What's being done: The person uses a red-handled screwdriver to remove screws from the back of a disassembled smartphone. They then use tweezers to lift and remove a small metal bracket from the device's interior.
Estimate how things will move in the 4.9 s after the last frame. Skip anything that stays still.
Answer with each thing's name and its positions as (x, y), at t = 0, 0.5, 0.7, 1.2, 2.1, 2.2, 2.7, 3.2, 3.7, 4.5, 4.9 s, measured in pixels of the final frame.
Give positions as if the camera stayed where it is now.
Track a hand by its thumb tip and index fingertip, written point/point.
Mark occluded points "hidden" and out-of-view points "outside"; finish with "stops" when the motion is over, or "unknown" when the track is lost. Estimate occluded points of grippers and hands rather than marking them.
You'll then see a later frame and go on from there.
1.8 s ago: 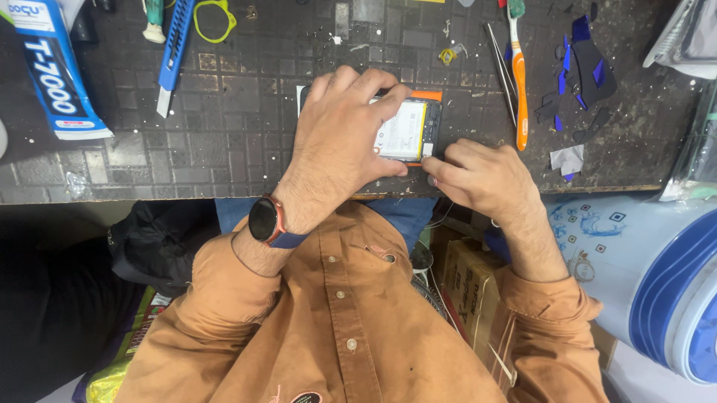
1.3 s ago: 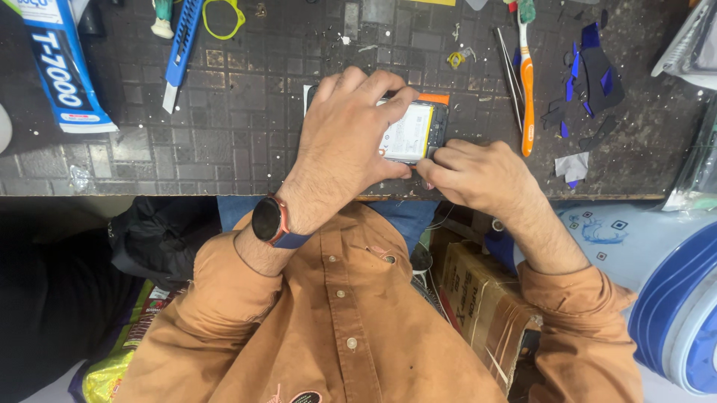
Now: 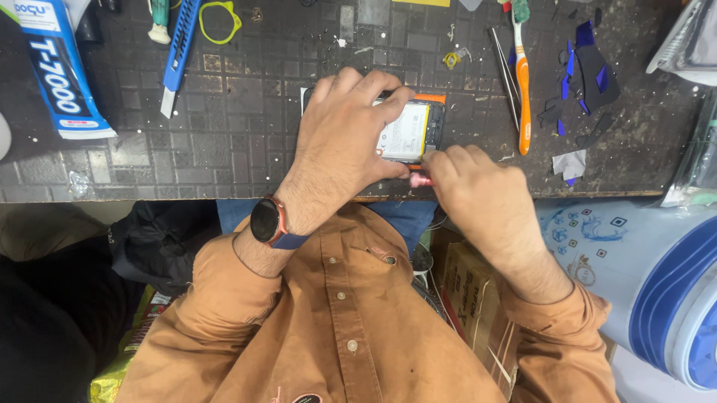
pink-red screwdriver: (423, 180) (418, 186) (418, 184) (466, 159) (475, 64) stops
metal tweezers: (505, 77) (505, 77) (505, 77) (505, 77) (505, 77) (505, 77) (493, 75) (529, 164) (499, 160) (499, 158) (492, 158)
right hand: (435, 175)/(438, 164) (435, 173)/(439, 166) (437, 172)/(441, 169) (457, 153)/(478, 145) (480, 61)/(502, 37) (500, 80)/(524, 60) (498, 101)/(513, 94) (530, 159)/(524, 154) (479, 157)/(495, 152) (481, 153)/(487, 149) (473, 153)/(478, 150)

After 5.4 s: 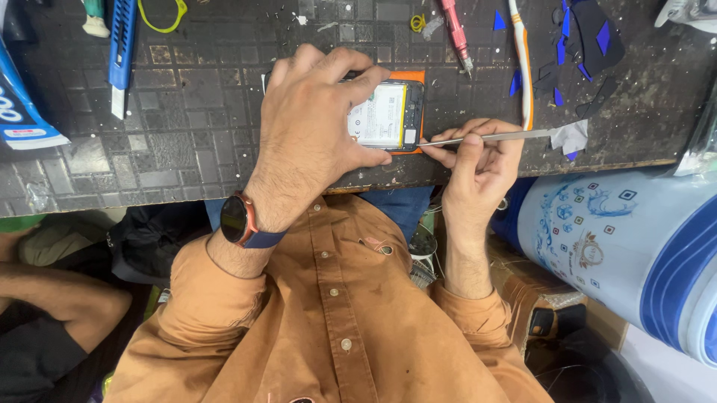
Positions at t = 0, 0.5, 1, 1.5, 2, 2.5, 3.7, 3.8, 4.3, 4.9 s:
metal tweezers: (485, 138) (477, 136) (484, 134) (479, 130) (470, 128) (488, 138) (538, 182) (522, 166) (476, 140) (474, 134)
right hand: (471, 130)/(477, 128) (460, 131)/(463, 127) (464, 129)/(469, 125) (463, 126)/(458, 128) (463, 125)/(453, 130) (477, 135)/(476, 130) (526, 190)/(497, 189) (532, 177)/(500, 176) (463, 136)/(463, 129) (460, 130)/(460, 126)

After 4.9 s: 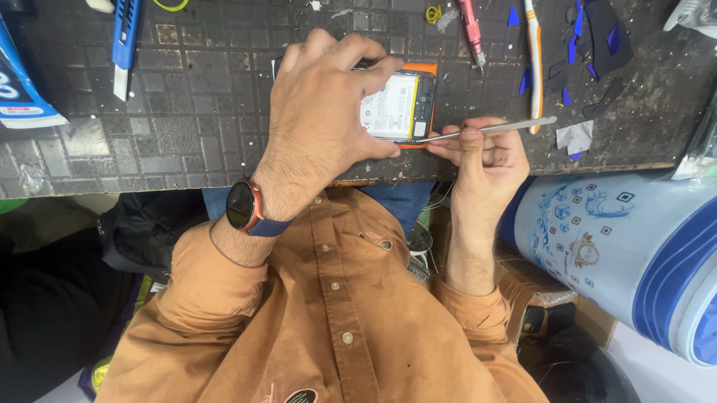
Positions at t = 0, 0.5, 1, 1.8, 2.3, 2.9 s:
metal tweezers: (486, 130) (482, 128) (483, 129) (439, 150) (397, 150) (393, 148)
left hand: (389, 153)/(397, 66) (388, 154)/(396, 67) (388, 153)/(396, 67) (390, 153)/(397, 69) (387, 156)/(396, 64) (386, 134)/(396, 59)
right hand: (470, 126)/(470, 122) (463, 124)/(461, 122) (465, 121)/(464, 121) (426, 148)/(432, 134) (429, 155)/(427, 145) (425, 152)/(429, 145)

